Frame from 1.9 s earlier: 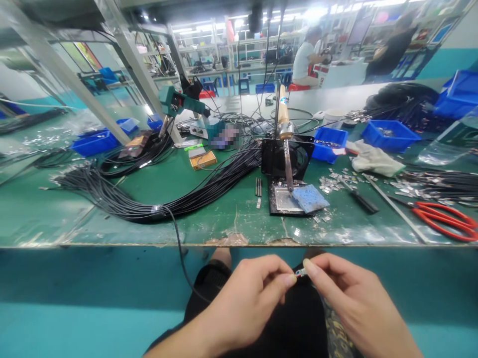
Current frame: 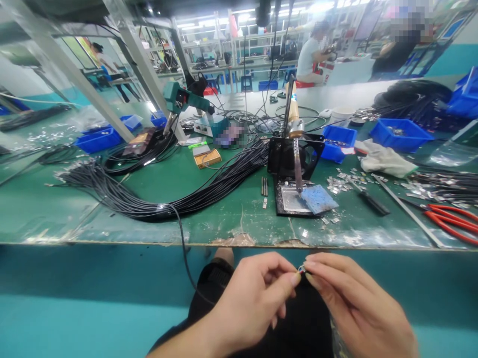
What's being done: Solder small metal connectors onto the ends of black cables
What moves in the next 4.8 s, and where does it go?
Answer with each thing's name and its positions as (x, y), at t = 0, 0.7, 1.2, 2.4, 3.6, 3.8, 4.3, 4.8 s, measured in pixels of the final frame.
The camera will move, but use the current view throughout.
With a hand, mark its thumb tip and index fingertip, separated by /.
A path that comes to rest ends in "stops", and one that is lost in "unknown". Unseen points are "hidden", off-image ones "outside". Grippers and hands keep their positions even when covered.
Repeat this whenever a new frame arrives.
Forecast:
left hand: (303, 274)/(300, 284) (300, 274)/(301, 283) (302, 274)/(300, 284) (309, 287)/(310, 298) (309, 275)/(312, 286) (308, 274)/(312, 292) (305, 277)/(312, 294) (302, 281)/(310, 295)
right hand: (319, 281)/(306, 271) (309, 279)/(306, 276) (310, 281)/(306, 281) (321, 280)/(319, 298) (317, 275)/(317, 289) (317, 274)/(319, 292) (317, 277)/(317, 296) (335, 290)/(324, 281)

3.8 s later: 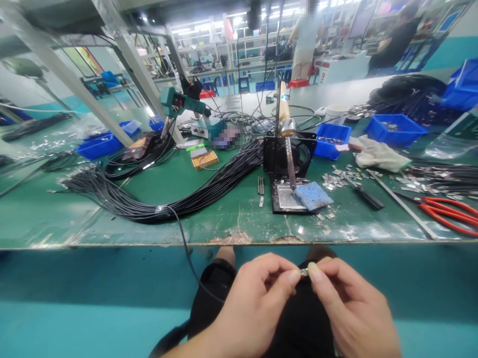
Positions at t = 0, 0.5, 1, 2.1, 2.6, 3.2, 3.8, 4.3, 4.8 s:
left hand: (301, 268)/(305, 287) (299, 272)/(306, 289) (295, 275)/(304, 289) (299, 284)/(308, 300) (296, 278)/(302, 291) (301, 274)/(302, 288) (300, 279)/(302, 295) (299, 287)/(305, 302) (301, 293)/(306, 307)
right hand: (310, 269)/(313, 286) (310, 271)/(311, 290) (327, 284)/(316, 275) (340, 302)/(308, 288) (322, 272)/(315, 271) (306, 277)/(308, 293) (328, 289)/(309, 284) (327, 301)/(304, 296) (328, 287)/(312, 290)

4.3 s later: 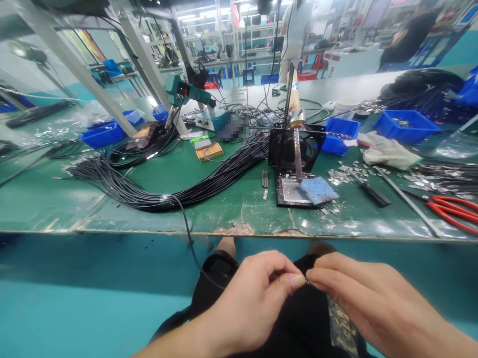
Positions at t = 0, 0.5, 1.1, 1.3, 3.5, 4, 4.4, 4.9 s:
black cable with metal connector: (193, 253) (194, 252) (191, 253) (190, 252) (205, 225) (200, 211) (199, 203) (200, 201)
left hand: (301, 275)/(307, 290) (303, 281)/(307, 294) (300, 262)/(300, 271) (302, 261)/(297, 271) (304, 216)/(290, 225) (303, 193)/(288, 200) (300, 185)/(285, 192) (299, 181)/(285, 187)
right hand: (329, 290)/(306, 284) (330, 277)/(314, 279) (307, 263)/(314, 285) (308, 264)/(313, 284) unknown

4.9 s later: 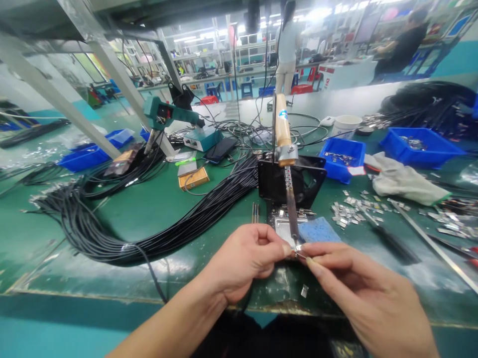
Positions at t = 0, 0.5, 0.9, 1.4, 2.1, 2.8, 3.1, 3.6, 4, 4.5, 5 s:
black cable with metal connector: (158, 285) (156, 282) (156, 283) (156, 283) (157, 284) (158, 285) (159, 285) (161, 287) (157, 298) (150, 323) (149, 336)
left hand: (300, 247)/(282, 251) (300, 246)/(282, 249) (300, 246)/(282, 249) (300, 243)/(280, 247) (302, 244)/(280, 247) (303, 245)/(280, 248) (302, 244)/(281, 247) (301, 243)/(281, 247) (305, 270)/(288, 274) (319, 318)/(309, 325) (319, 333)/(313, 339)
right hand: (312, 264)/(313, 272) (311, 261)/(311, 268) (311, 260)/(309, 264) (312, 260)/(311, 265) (310, 258)/(308, 263) (310, 259)/(309, 263) (311, 259)/(310, 261) (312, 259)/(309, 262) (323, 287)/(324, 291) (326, 310)/(328, 322) (326, 327)/(331, 338)

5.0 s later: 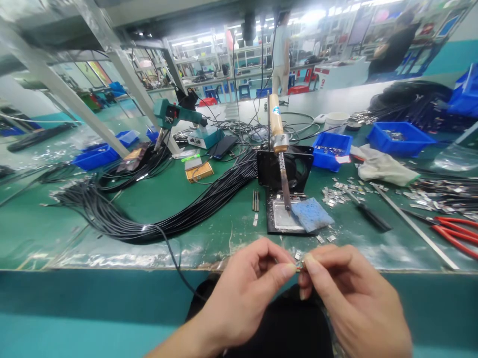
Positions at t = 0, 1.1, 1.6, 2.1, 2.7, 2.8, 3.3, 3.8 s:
black cable with metal connector: (178, 270) (178, 249) (176, 236) (176, 233) stops
left hand: (301, 262)/(297, 271) (295, 226)/(283, 235) (294, 215)/(281, 223) (292, 213)/(281, 222) (291, 212)/(281, 219) stops
right hand: (307, 263)/(311, 270) (306, 238)/(307, 243) (302, 230)/(304, 234) (299, 229)/(301, 232) (298, 227)/(299, 229) stops

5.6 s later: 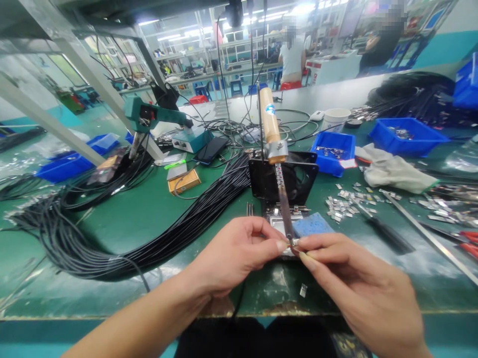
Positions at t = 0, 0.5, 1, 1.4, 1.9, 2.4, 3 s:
black cable with metal connector: (146, 283) (143, 284) (136, 322) (135, 357) outside outside outside
left hand: (296, 243)/(283, 248) (299, 248)/(283, 252) (309, 288)/(299, 295) (316, 327)/(309, 334) (313, 338)/(309, 343) (318, 348)/outside outside
right hand: (306, 261)/(309, 263) (306, 263)/(308, 268) (333, 283)/(333, 296) (324, 326)/(332, 338) (327, 341)/(336, 353) (326, 349)/outside outside

